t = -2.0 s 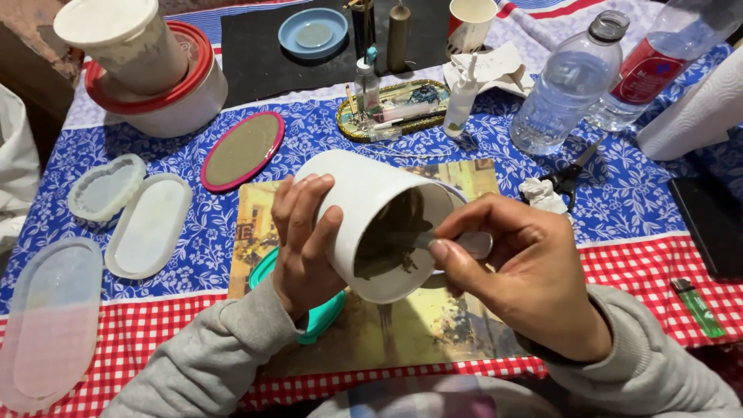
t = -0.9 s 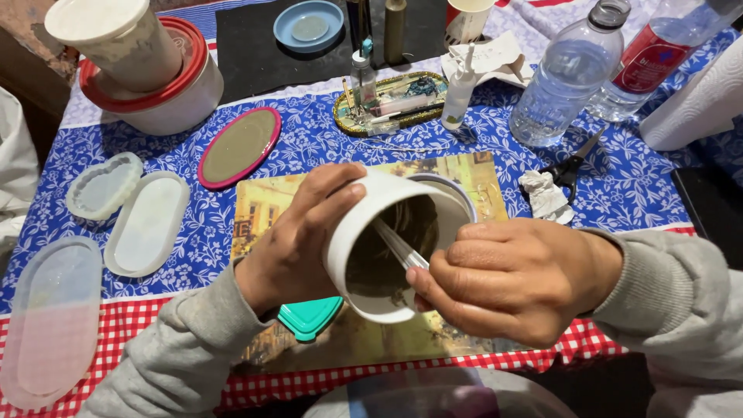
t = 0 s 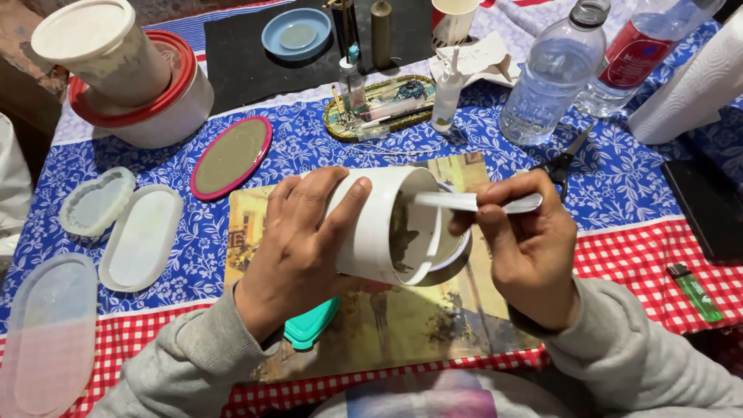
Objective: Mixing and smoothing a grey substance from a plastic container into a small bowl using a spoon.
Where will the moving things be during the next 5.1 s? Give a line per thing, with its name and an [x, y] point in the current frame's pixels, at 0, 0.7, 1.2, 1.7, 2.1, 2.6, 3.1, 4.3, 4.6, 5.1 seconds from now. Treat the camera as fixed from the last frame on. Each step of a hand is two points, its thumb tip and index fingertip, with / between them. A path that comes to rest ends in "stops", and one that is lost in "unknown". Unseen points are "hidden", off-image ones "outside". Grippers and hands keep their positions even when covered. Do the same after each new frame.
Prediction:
white plastic container: [377, 224] [376, 223] [377, 245] [371, 249] [366, 267] [355, 270] [356, 277] [366, 261] [365, 230] [348, 218]
metal spoon: [464, 202] [464, 197] [450, 217] [445, 222] [441, 227] [440, 235] [440, 228] [441, 224] [458, 234] [449, 246]
left hand: [383, 279]/[365, 182] [379, 287]/[356, 173] [346, 310]/[367, 188] [333, 308]/[376, 192] [316, 310]/[387, 220] [304, 301]/[391, 225] [301, 307]/[390, 231] [319, 298]/[383, 202] [341, 277]/[360, 182] [336, 227]/[330, 193]
right hand: [481, 209]/[483, 200] [482, 204]/[496, 195] [467, 227]/[477, 214] [464, 223]/[472, 212] [458, 231]/[465, 219] [466, 232]/[472, 221] [461, 232]/[471, 218] [483, 223]/[489, 211] [485, 237]/[486, 218] [487, 251]/[479, 234]

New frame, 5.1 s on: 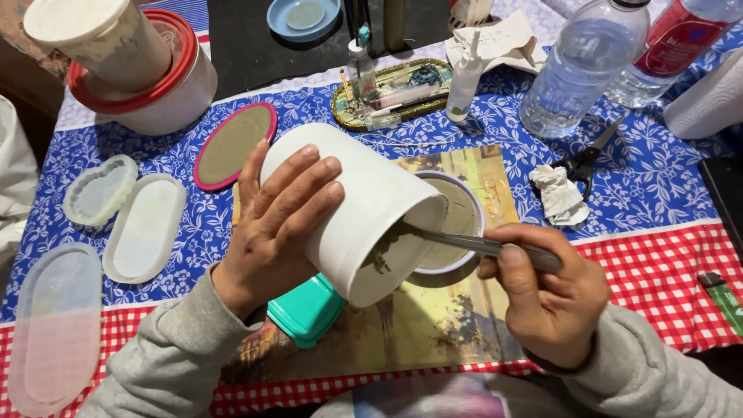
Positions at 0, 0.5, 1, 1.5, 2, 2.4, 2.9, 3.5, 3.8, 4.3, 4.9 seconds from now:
white plastic container: [358, 212] [358, 205] [365, 214] [351, 196] [245, 202] [249, 209] [278, 202] [327, 209] [349, 222] [294, 187] [292, 183]
metal spoon: [467, 243] [457, 252] [451, 242] [441, 239] [487, 224] [482, 246] [479, 246] [512, 224] [463, 186] [325, 144] [251, 177]
small lavender bowl: [446, 221] [446, 221] [446, 221] [446, 221] [446, 221] [446, 221] [446, 221] [446, 221] [446, 221] [446, 221] [424, 228]
left hand: [344, 221]/[339, 187] [351, 216]/[349, 191] [357, 225]/[356, 203] [346, 215]/[342, 186] [284, 229]/[190, 188] [282, 233]/[189, 192] [312, 244]/[242, 174] [341, 257]/[290, 172] [349, 265]/[311, 177] [318, 234]/[267, 161] [363, 359]/[355, 348]
right hand: [508, 249]/[501, 230] [497, 257]/[481, 248] [470, 249]/[462, 231] [488, 239]/[467, 235] [548, 251]/[539, 238] [543, 275]/[535, 259] [542, 279]/[533, 260] [601, 229]/[580, 223] [548, 167]/[527, 170] [426, 143]/[425, 138] [479, 194]/[479, 203]

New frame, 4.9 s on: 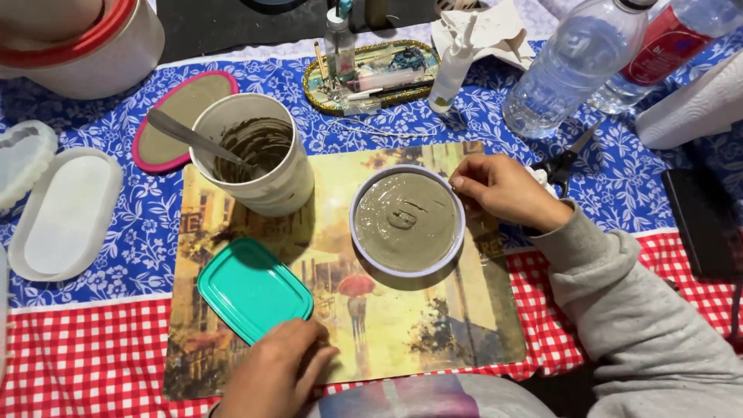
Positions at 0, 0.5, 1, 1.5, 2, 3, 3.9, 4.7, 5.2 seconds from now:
small lavender bowl: [407, 221] [386, 244] [373, 251] stops
teal rectangular lid: [254, 294] [217, 262] stops
left hand: [330, 353]/[321, 341] [317, 274]/[318, 263] [312, 251]/[326, 235] stops
right hand: [453, 182]/[452, 191] [437, 210]/[433, 221] [428, 225]/[428, 235] stops

